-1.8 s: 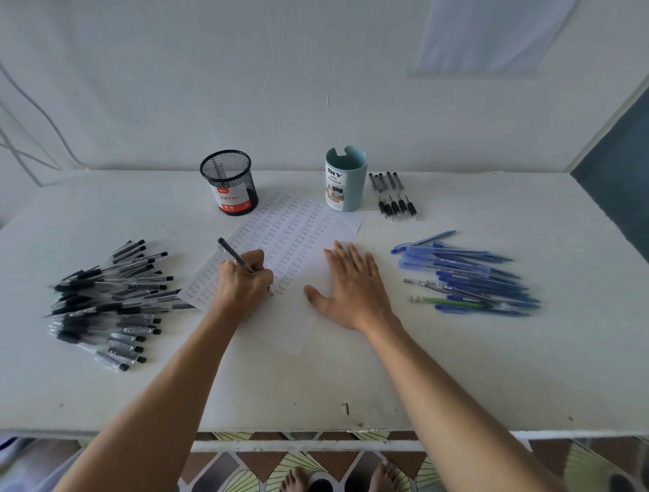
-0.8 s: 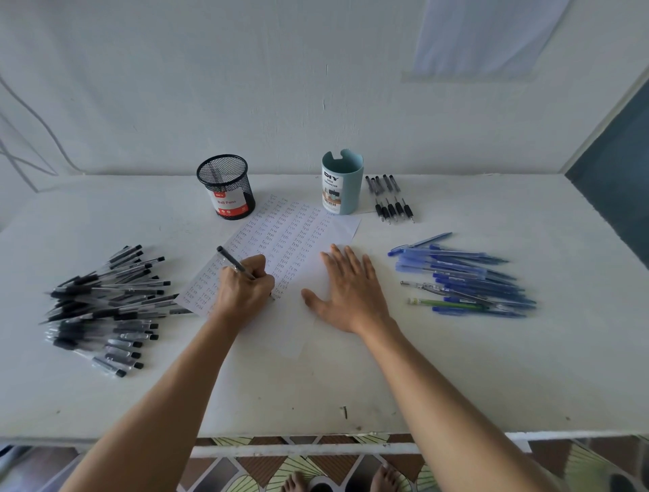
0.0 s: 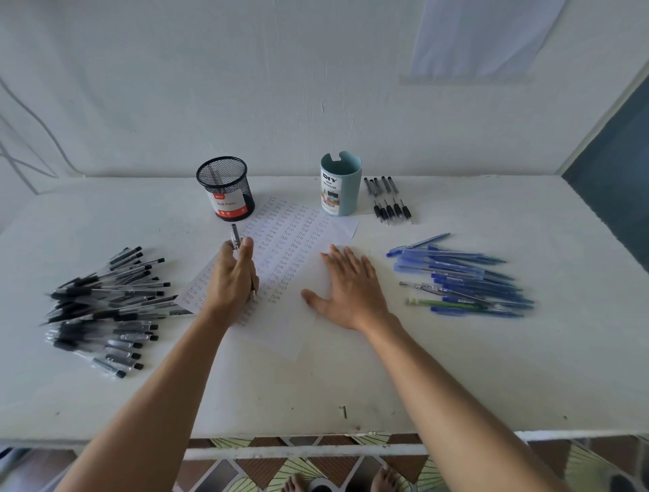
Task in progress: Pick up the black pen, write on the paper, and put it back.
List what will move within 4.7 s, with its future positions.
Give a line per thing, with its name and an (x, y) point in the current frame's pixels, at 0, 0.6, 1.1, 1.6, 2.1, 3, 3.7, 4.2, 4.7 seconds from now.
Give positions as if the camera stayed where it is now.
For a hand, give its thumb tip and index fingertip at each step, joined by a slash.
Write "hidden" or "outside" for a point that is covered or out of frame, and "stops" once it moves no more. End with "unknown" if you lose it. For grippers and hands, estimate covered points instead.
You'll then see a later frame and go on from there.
black pen with clear barrel: (243, 262) (266, 264) (326, 263) (345, 253) (412, 193) (401, 197) stops
black pen with clear barrel: hidden hidden hidden hidden hidden hidden hidden (146, 268) (213, 222)
left hand: (248, 240)/(252, 249) (264, 245)/(277, 259) (324, 237)/(314, 245) (304, 237)/(297, 219) (305, 238)/(297, 220) (305, 238)/(296, 220) (196, 257)/(202, 233) (154, 278)/(166, 267) (227, 214)/(237, 212)
right hand: (306, 288)/(325, 248) (328, 282)/(336, 246) (338, 263)/(343, 242) (347, 257)/(348, 246) (417, 208)/(414, 195) (387, 209)/(383, 196) (309, 286)/(315, 254) stops

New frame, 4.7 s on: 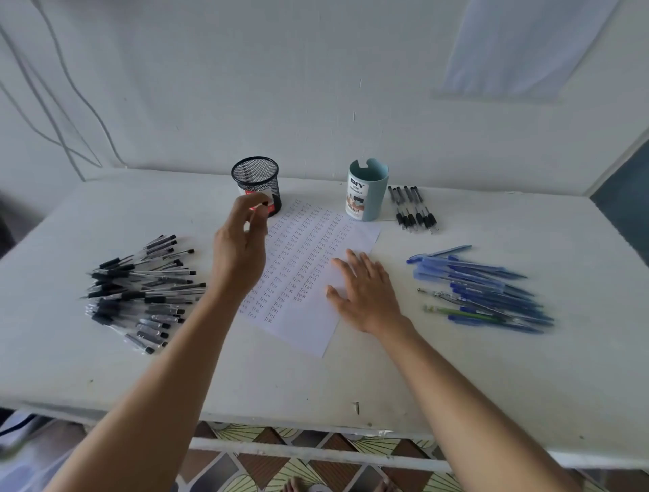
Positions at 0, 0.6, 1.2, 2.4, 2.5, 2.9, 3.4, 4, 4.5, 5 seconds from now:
black pen with clear barrel: (248, 215) (270, 265) (269, 268) (270, 269) (272, 268) (273, 270) (277, 269) (267, 261) (292, 269) (339, 264)
left hand: (262, 208)/(270, 207) (275, 236)/(286, 224) (296, 262)/(289, 261) (280, 285)/(274, 280) (282, 286)/(276, 281) (286, 286)/(276, 282) (288, 288)/(279, 283) (290, 259)/(284, 258) (300, 249)/(305, 256) (351, 257)/(336, 244)
right hand: (330, 285)/(336, 257) (333, 287)/(336, 257) (331, 286)/(338, 255) (331, 287)/(337, 256) (331, 287)/(337, 255) (331, 287)/(337, 255) (330, 287)/(338, 256) (330, 287)/(340, 255) (352, 279)/(360, 253) (361, 267)/(364, 248)

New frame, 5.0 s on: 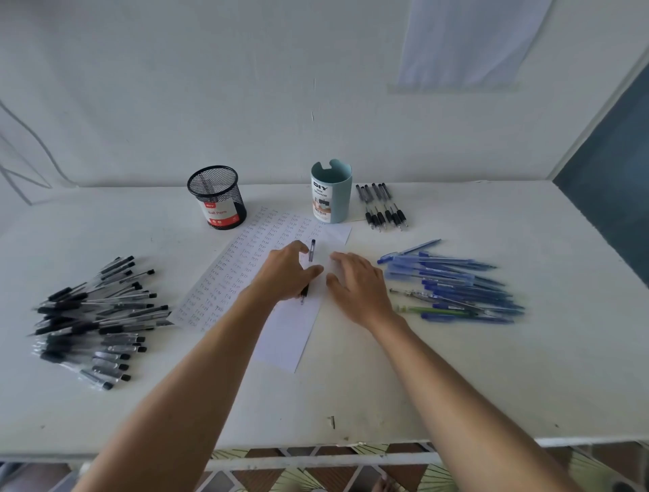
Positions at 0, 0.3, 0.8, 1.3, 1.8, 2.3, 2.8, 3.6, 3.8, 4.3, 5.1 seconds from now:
black pen with clear barrel: (308, 271) (320, 275) (329, 255) (409, 194) (397, 197) (406, 203) stops
black pen with clear barrel: hidden hidden hidden hidden hidden hidden hidden (144, 255) (185, 236) (227, 285) (231, 289)
left hand: (320, 263)/(305, 250) (289, 244)/(294, 236) (295, 249)/(277, 227) (294, 248)/(273, 223) (295, 248)/(274, 221) (295, 248)/(277, 227) (230, 252)/(235, 235) (177, 248)/(169, 237) (196, 224)/(197, 217) (232, 242)/(252, 245) (253, 302)/(236, 302)
right hand: (330, 272)/(333, 253) (322, 267)/(335, 252) (333, 258)/(337, 261) (415, 209)/(414, 199) (392, 211)/(392, 216) (366, 226)/(370, 212) (301, 292)/(307, 264) stops

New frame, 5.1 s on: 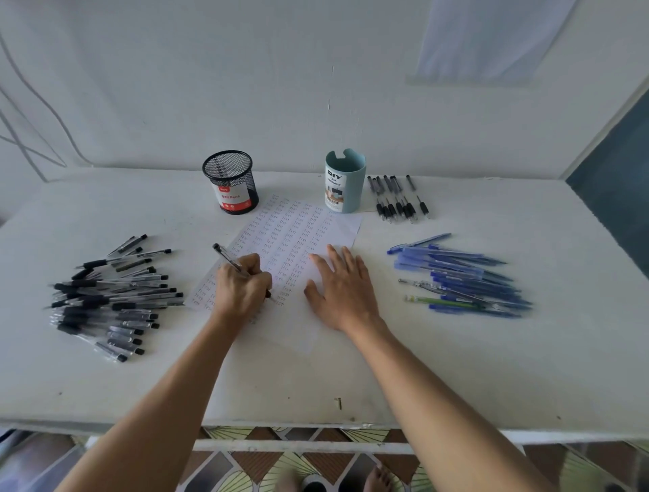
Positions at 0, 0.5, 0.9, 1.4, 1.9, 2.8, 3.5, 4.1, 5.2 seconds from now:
black pen with clear barrel: (243, 271) (250, 271) (249, 270) (251, 272) (255, 274) (257, 262) (306, 271) (335, 261) (411, 192)
left hand: (265, 285)/(248, 284) (262, 288)/(254, 284) (262, 289)/(255, 286) (266, 289)/(254, 283) (268, 291)/(257, 287) (249, 234)/(273, 248) (321, 255)/(305, 257) (300, 245)/(292, 232) (301, 246)/(293, 228)
right hand: (311, 278)/(316, 249) (310, 279)/(315, 250) (310, 279)/(315, 250) (310, 279)/(315, 250) (310, 279)/(315, 250) (337, 272)/(340, 251) (338, 269)/(340, 252) (336, 265)/(343, 268) (423, 207)/(414, 209)

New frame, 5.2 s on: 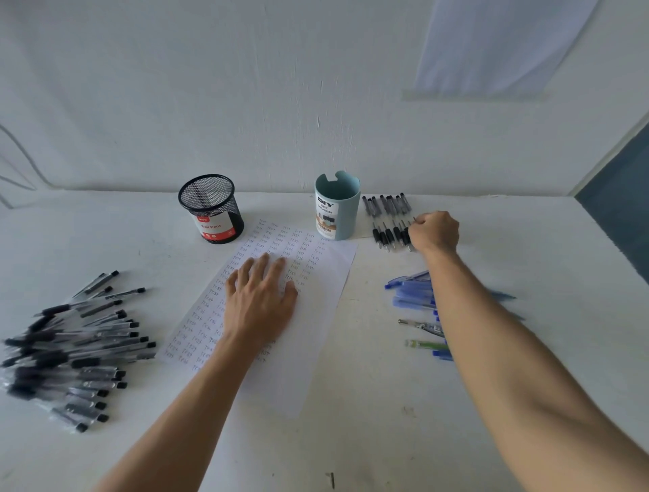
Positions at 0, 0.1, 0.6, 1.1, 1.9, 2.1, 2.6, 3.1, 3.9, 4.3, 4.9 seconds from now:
black pen with clear barrel: (91, 300) (91, 300) (91, 300) (91, 300) (156, 275) (191, 302) (217, 315) (223, 317) (216, 319) (216, 318) (221, 321)
left hand: (289, 282)/(281, 259) (289, 283)/(281, 260) (285, 281)/(276, 258) (183, 286)/(193, 263) (161, 267)/(164, 259) (161, 258)/(187, 259) (226, 277)/(233, 275) (264, 318)/(251, 319) (236, 340)/(217, 338) stops
right hand: (423, 232)/(414, 234) (419, 234)/(415, 242) (383, 238)/(391, 228) (306, 317)/(312, 292) (305, 325)/(312, 285) (308, 332)/(311, 285) (301, 321)/(308, 284) stops

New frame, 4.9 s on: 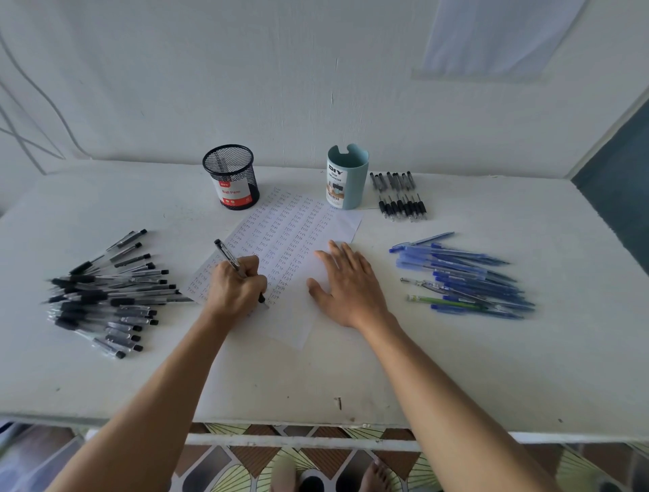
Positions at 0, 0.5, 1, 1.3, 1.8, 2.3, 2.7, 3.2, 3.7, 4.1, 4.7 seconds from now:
black pen with clear barrel: (241, 272) (244, 274) (235, 261) (256, 265) (300, 261) (328, 261) (353, 235) (437, 186) (424, 188) stops
left hand: (258, 288)/(241, 284) (260, 289)/(243, 282) (244, 241)/(248, 247) (261, 239)/(274, 243) (309, 253)/(296, 233) (306, 233)/(305, 214) (311, 236)/(303, 214) (312, 237)/(303, 215) (311, 236)/(303, 218) (311, 236)/(296, 215) (203, 256)/(206, 238)
right hand: (312, 277)/(321, 246) (312, 277)/(321, 246) (315, 277)/(326, 245) (322, 276)/(329, 246) (323, 272)/(330, 246) (317, 264)/(333, 259) (358, 240)/(361, 243) (443, 203)/(437, 201) (427, 195)/(422, 202) (400, 202)/(409, 194) (317, 271)/(320, 249)

